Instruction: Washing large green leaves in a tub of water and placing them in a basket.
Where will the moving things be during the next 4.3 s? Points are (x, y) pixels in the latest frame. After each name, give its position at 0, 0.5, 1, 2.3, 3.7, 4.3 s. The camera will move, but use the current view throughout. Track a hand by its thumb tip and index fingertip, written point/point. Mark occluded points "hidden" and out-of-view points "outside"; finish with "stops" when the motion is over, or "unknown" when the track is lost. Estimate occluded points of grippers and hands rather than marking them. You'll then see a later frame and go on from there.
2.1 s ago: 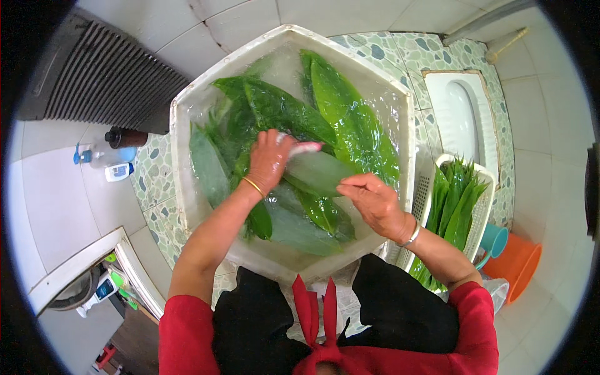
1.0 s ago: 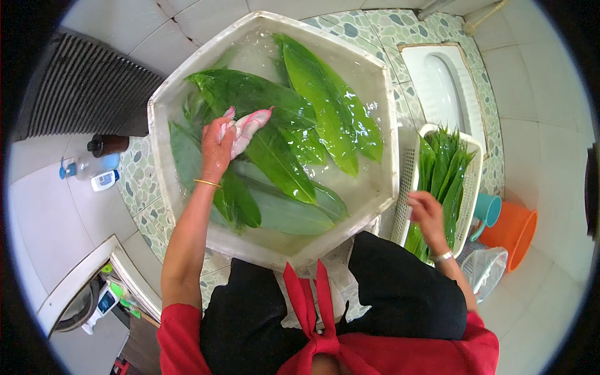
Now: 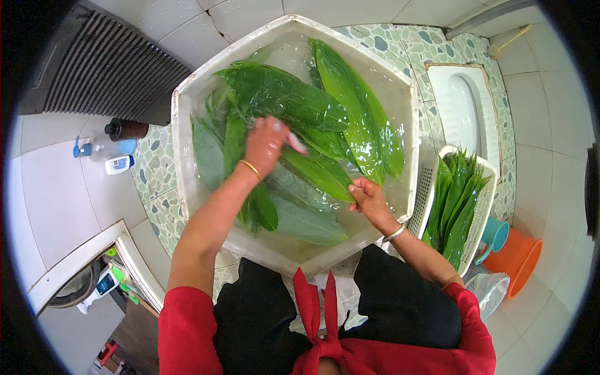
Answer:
pink and white cloth: (292, 140) (348, 192) (284, 141) (337, 170) (232, 189) (232, 184)
large green leaf: (311, 167) (281, 145) (332, 181) (279, 121) (359, 166) (472, 213)
left hand: (281, 139)/(286, 132) (342, 203)/(351, 193) (270, 160)/(283, 142) (336, 191)/(344, 179) (221, 206)/(219, 200) (221, 199)/(219, 191)
right hand: (349, 187)/(349, 190) (339, 204)/(333, 187) (384, 212)/(371, 194) (332, 199)/(334, 185) (443, 201)/(435, 186) (461, 269)/(462, 261)

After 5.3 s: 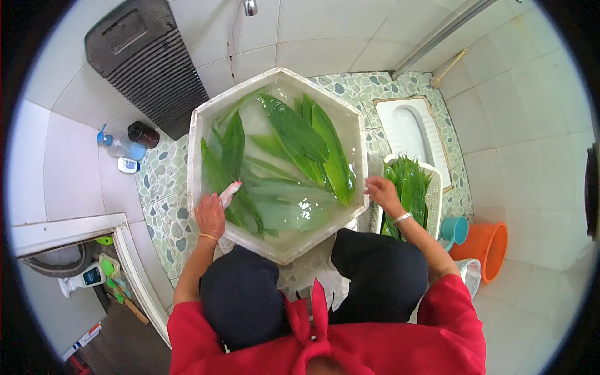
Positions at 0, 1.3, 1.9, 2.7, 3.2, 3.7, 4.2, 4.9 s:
pink and white cloth: (229, 193) (248, 163) (284, 156) (302, 165) (253, 155) (306, 164) (272, 159) (261, 161)
large green leaf: (294, 129) (283, 131) (298, 147) (308, 163) (329, 114) (301, 119) (320, 123) (419, 202)
left hand: (220, 204)/(218, 199) (237, 157)/(235, 149) (282, 160)/(288, 151) (295, 170)/(300, 159) (250, 156)/(248, 145) (305, 168)/(304, 156) (269, 167)/(273, 161) (257, 165)/(260, 154)
right hand: (368, 186)/(366, 182) (309, 160)/(314, 160) (315, 180)/(308, 171) (317, 182)/(311, 169) (352, 155)/(340, 130) (307, 190)/(303, 186) (338, 180)/(339, 173) (416, 251)/(417, 253)

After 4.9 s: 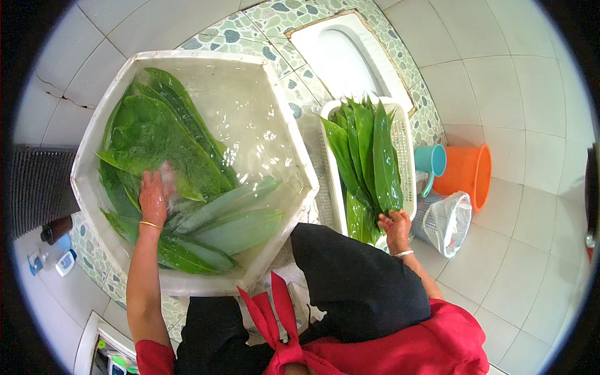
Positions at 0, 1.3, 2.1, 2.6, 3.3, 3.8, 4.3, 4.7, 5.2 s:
pink and white cloth: (167, 180) (207, 173) (228, 169) (201, 161) (202, 152) (142, 182) (227, 184) (182, 173) (173, 179)
large green leaf: (386, 161) (377, 153) stops
large green leaf: (150, 167) (150, 160) (172, 140) (189, 163) (197, 167) (158, 130) (177, 153) (215, 168) (365, 168)
left hand: (166, 187)/(163, 172) (212, 181)/(207, 166) (227, 183)/(228, 167) (191, 164)/(191, 154) (199, 160)/(195, 154) (139, 171)/(135, 168) (220, 191)/(221, 181) (180, 178)/(175, 167) (168, 186)/(168, 173)
right hand: (393, 209)/(395, 209) (219, 172)/(218, 173) (234, 177)/(233, 165) (248, 194)/(246, 187) (259, 179)/(253, 177) (269, 154)/(245, 132) (251, 216)/(232, 212) (323, 170)/(306, 153) (403, 212)/(401, 211)

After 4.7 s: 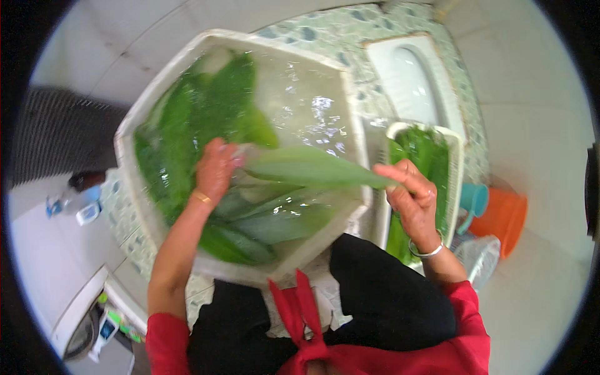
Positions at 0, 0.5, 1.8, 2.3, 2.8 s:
pink and white cloth: (241, 156) (230, 159) (234, 215) (243, 217) (251, 165)
large green leaf: (309, 168) (417, 194) (393, 184) stops
large green leaf: hidden (225, 104) (223, 121) (217, 118) (215, 117)
left hand: (238, 161)/(236, 148) (223, 165)/(227, 152) (240, 210)/(238, 202) (250, 215)/(250, 207) (253, 179)/(252, 167)
right hand: (389, 190)/(379, 170) (439, 245)/(438, 243) (239, 163)/(249, 159) (248, 153)/(252, 148) (252, 175)/(248, 170)

